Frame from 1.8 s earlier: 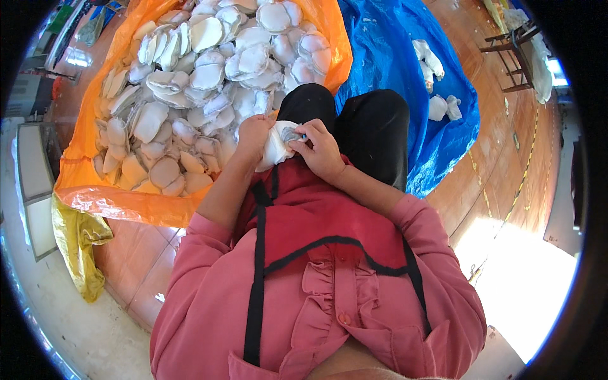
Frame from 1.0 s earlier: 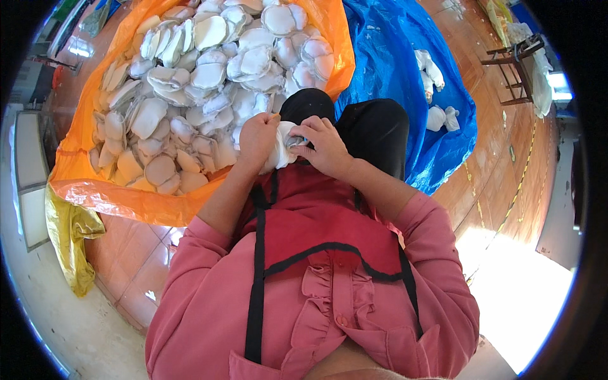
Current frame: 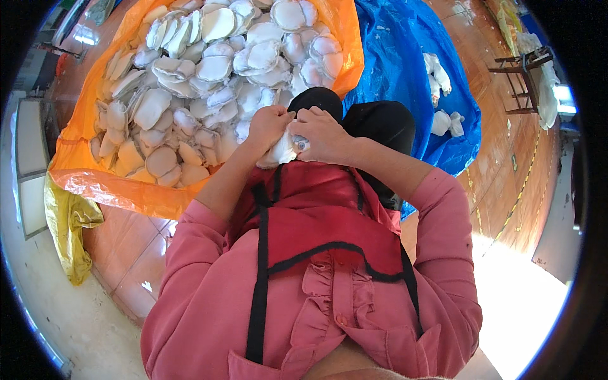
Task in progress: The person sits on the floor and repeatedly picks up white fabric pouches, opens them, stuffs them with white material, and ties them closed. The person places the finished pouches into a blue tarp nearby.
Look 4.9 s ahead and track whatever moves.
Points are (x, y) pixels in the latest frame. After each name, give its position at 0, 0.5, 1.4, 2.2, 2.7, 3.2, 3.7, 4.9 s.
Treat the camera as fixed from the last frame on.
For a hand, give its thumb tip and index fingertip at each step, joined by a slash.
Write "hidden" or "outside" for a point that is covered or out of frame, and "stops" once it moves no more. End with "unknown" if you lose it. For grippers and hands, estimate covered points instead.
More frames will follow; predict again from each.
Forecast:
grey and white plush doll skin: (284, 147) (286, 146) (299, 130) (296, 133) (301, 131) (298, 143) (316, 126) (311, 112)
left hand: (293, 114)/(287, 121) (296, 118)/(294, 127) (301, 148)/(301, 108) (296, 148)/(291, 119) (298, 139)/(289, 124) (286, 169)/(297, 129) (305, 135)/(313, 95) (305, 133)/(297, 129)
right hand: (300, 153)/(295, 135) (306, 155)/(304, 140) (286, 142)/(294, 123) (298, 150)/(304, 130) (295, 147)/(304, 117) (294, 155)/(292, 123) (316, 120)/(315, 113) (324, 119)/(312, 129)

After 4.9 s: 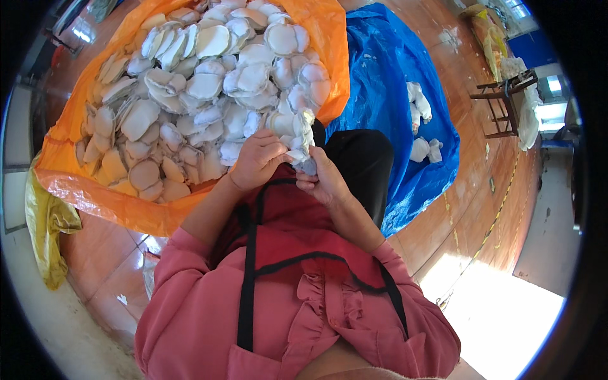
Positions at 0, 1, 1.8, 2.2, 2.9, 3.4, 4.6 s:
grey and white plush doll skin: (297, 139) (294, 170) (291, 179) (300, 171) (291, 170) (289, 174) (281, 171)
left hand: (291, 159)/(283, 155) (287, 189)/(296, 154) (292, 193)/(286, 168) (296, 181)/(299, 156) (281, 156)/(280, 143) (277, 160)/(277, 148) (266, 149)/(265, 145)
right hand: (309, 146)/(297, 155) (285, 183)/(289, 164) (300, 162)/(292, 161) (305, 149)/(297, 160) (304, 160)/(297, 149) (286, 168)/(294, 154) (291, 164)/(282, 152)

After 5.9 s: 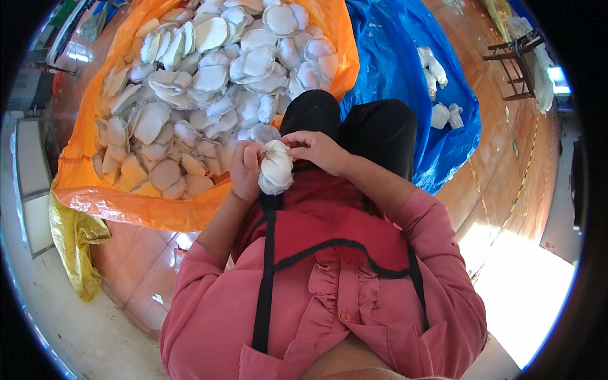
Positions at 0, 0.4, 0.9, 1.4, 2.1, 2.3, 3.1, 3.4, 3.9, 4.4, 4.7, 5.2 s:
grey and white plush doll skin: (274, 163) (288, 148) (295, 168) (288, 155) (289, 152) (284, 156) (284, 157) (297, 140) (301, 146) (302, 145) (305, 143) (306, 141)
left hand: (265, 153)/(259, 150) (280, 135)/(274, 125) (285, 158)/(286, 147) (278, 145)/(275, 137) (278, 148)/(274, 138) (275, 155)/(272, 144) (274, 161)/(271, 152) (285, 148)/(285, 134) (286, 149)/(285, 144) (293, 148)/(287, 141) (295, 149)/(288, 142) (296, 141)/(287, 137)
right hand: (287, 153)/(279, 145) (296, 143)/(288, 131) (304, 162)/(308, 150) (285, 142)/(287, 136) (300, 152)/(293, 132) (293, 158)/(287, 138) (298, 149)/(287, 138) (308, 142)/(296, 120) (303, 146)/(307, 124) (305, 138)/(308, 128) (309, 140)/(312, 130) (307, 138)/(315, 130)

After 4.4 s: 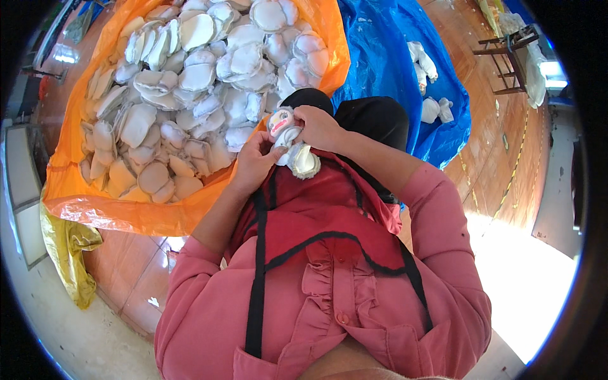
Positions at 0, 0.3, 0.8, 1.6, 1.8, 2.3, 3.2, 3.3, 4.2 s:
left hand: (284, 148)/(277, 141) (286, 149)/(279, 142) (287, 141)/(277, 137) (288, 147)/(280, 136) (288, 151)/(281, 139) (285, 136)/(278, 125) (279, 155)/(277, 152) (281, 159)/(278, 156) (282, 145)/(277, 138)
right hand: (295, 137)/(298, 127) (300, 140)/(302, 129) (297, 137)/(306, 129) (296, 132)/(296, 131) (300, 146)/(303, 138) (297, 134)/(305, 129) (295, 158)/(300, 149) (296, 160)/(301, 151) (292, 142)/(296, 133)

